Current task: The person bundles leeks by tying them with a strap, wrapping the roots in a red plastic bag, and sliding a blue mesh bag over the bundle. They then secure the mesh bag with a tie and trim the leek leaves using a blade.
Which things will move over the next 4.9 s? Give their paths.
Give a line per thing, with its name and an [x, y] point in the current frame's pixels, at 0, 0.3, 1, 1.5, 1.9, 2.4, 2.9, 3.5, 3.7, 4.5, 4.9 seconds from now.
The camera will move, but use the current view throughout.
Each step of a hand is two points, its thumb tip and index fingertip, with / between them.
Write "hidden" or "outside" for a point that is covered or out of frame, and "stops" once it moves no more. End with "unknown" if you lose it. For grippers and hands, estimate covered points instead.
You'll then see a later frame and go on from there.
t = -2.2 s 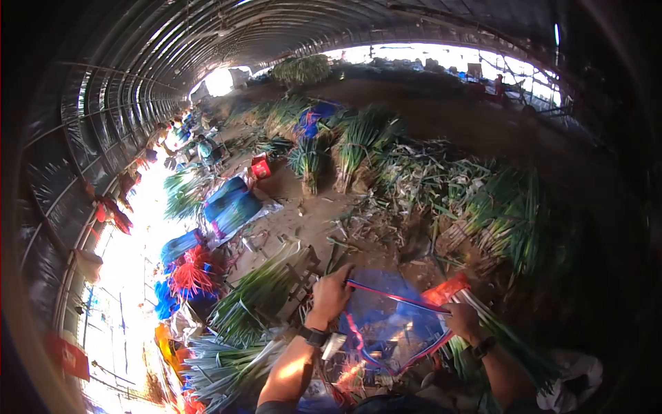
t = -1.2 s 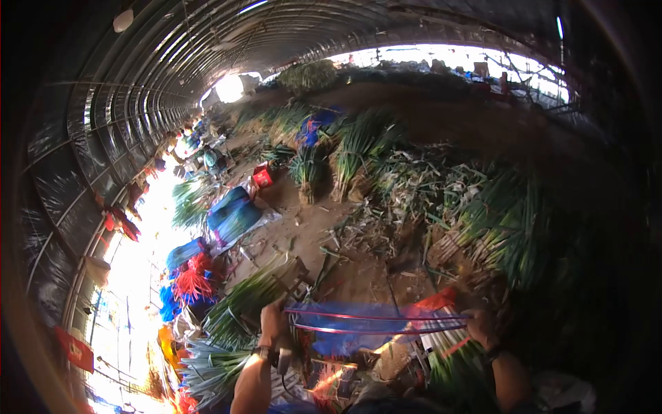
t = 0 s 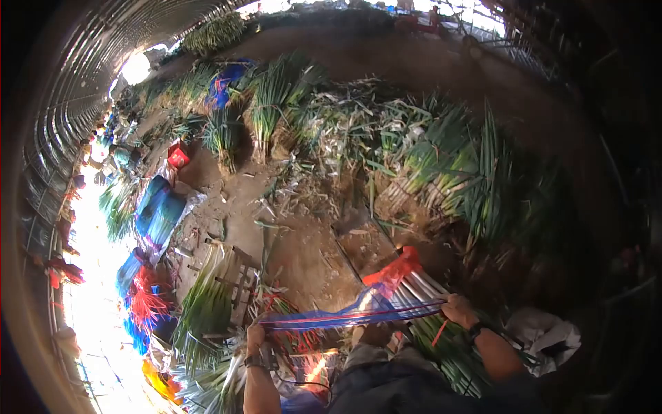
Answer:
blue mesh bag with red drawstring: [357, 313] [375, 329] [330, 205] [355, 222] [373, 239] [377, 256] [393, 276] [402, 281] [405, 293] [400, 285] [408, 291]
left hand: [268, 326]/[269, 315] [287, 348]/[291, 344] [238, 195]/[250, 190] [323, 258]/[332, 256] [341, 267]/[351, 265] [367, 285]/[377, 286] [397, 318]/[395, 317] [380, 306]/[379, 302] [394, 328]/[395, 329] [394, 321]/[396, 323] [398, 319]/[397, 310]
right hand: [441, 307]/[433, 302] [450, 317]/[443, 318] [402, 131]/[393, 129] [415, 210]/[414, 214] [406, 218]/[404, 224] [424, 254]/[426, 257] [443, 272]/[443, 272] [434, 258]/[430, 258] [456, 277]/[450, 275] [427, 254]/[424, 257] [466, 289]/[459, 288]

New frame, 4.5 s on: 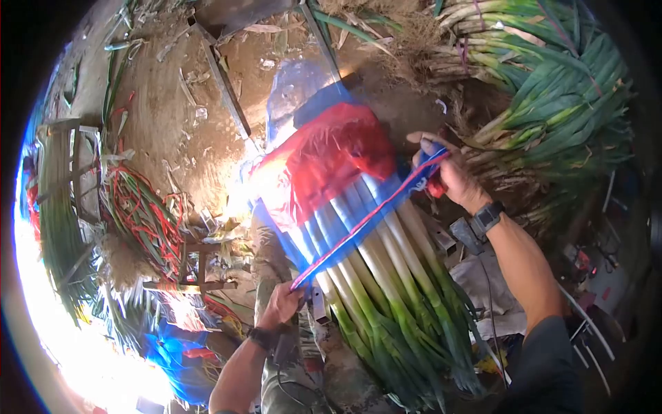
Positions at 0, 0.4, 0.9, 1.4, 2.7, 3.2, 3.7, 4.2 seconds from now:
blue mesh bag with red drawstring: [326, 171] [340, 188] [342, 186] [333, 184] [360, 241] [360, 231] stops
left hand: [295, 281]/[300, 278] [303, 288]/[302, 265] [294, 276]/[288, 253] [302, 283]/[307, 277] [356, 372]/[353, 358] [224, 370]/[225, 363] [214, 354]/[211, 349] [202, 342]/[207, 336]
right hand: [429, 147]/[413, 144] [465, 252]/[452, 236] [457, 201]/[444, 184] [448, 201]/[440, 199] [461, 324]/[463, 307] [284, 402]/[288, 400] [232, 389]/[254, 393] [216, 374]/[224, 375]

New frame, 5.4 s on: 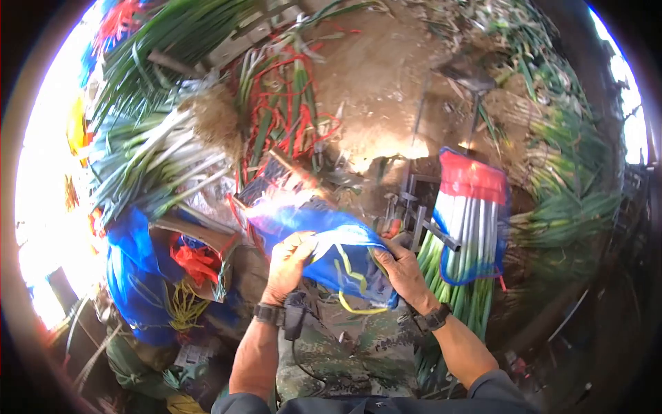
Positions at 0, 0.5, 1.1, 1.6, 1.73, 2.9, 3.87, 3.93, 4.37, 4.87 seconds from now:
blue mesh bag with yellow drawstring: [331, 248] [397, 256] [402, 228] [411, 242] [414, 241] [537, 145] [468, 137] [463, 137] [464, 152] [461, 188]
left hand: [311, 243]/[316, 238] [396, 213]/[392, 219] [392, 242]/[398, 242] [389, 250]/[371, 229] [415, 249]/[420, 208] [576, 51]/[564, 44] [449, 135]/[448, 140] [447, 135]/[443, 144] [429, 172]/[431, 164] [433, 203]/[431, 204]
right hand: [377, 250]/[369, 243] [458, 256]/[436, 263] [455, 251]/[442, 252] [477, 239]/[463, 244] [469, 249]/[456, 249] [609, 206]/[606, 196] [509, 167]/[509, 174] [505, 168]/[504, 177] [509, 178]/[503, 181] [504, 227]/[500, 220]

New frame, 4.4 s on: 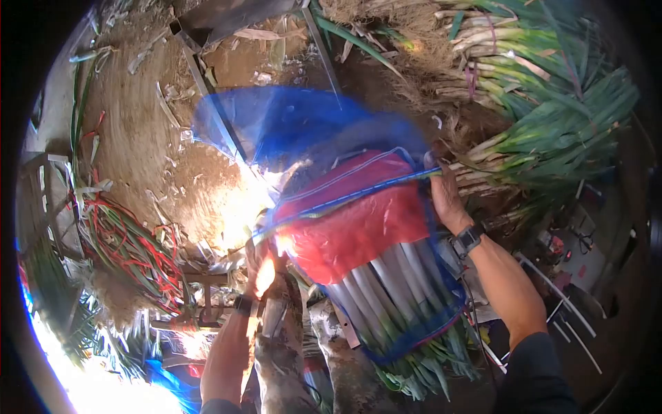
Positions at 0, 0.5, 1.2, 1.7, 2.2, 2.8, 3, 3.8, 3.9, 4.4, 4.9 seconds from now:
blue mesh bag with yellow drawstring: [316, 150] [346, 208] [351, 211] [351, 208] [343, 189] [349, 212] [352, 210] [380, 263] [382, 265] [377, 256] [377, 256]
left hand: [273, 243]/[269, 228] [307, 277]/[312, 268] [318, 305]/[319, 291] [313, 299]/[319, 290] [294, 274]/[297, 256] [318, 291]/[313, 274] [320, 302]/[319, 294] [388, 354]/[391, 343] [383, 359]/[387, 349] [361, 373]/[358, 364] [385, 371]/[377, 356]
right hand: [425, 161]/[418, 163] [450, 236]/[441, 222] [453, 254]/[444, 241] [452, 242]/[444, 233] [439, 206]/[431, 190] [447, 234]/[435, 219] [446, 226]/[432, 215] [453, 312]/[450, 300] [458, 315]/[457, 301] [467, 350]/[470, 340] [475, 342]/[481, 330]

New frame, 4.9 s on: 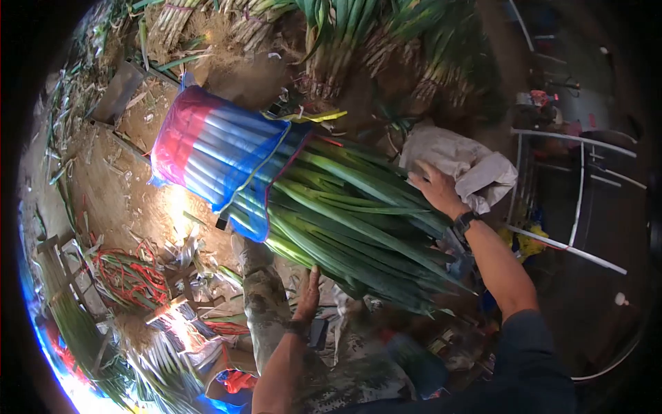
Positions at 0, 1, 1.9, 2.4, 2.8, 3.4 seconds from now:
long knife with orange-wrapped handle: hidden hidden [235, 228] [233, 227] [258, 308] [493, 293]
leek bundle with red-wrapped roots: [295, 197] [288, 185] [288, 178] [292, 181] [290, 199] [446, 240]
left hand: [313, 270]/[315, 263] [391, 257]/[357, 267] [285, 263]/[280, 259] [263, 238]/[269, 239] [270, 319]/[262, 302] [485, 282]/[489, 275]
right hand: [413, 176]/[418, 163] [381, 253]/[390, 206] [378, 256]/[389, 208] [385, 258]/[392, 212] [372, 261]/[381, 213] [499, 247]/[474, 229]

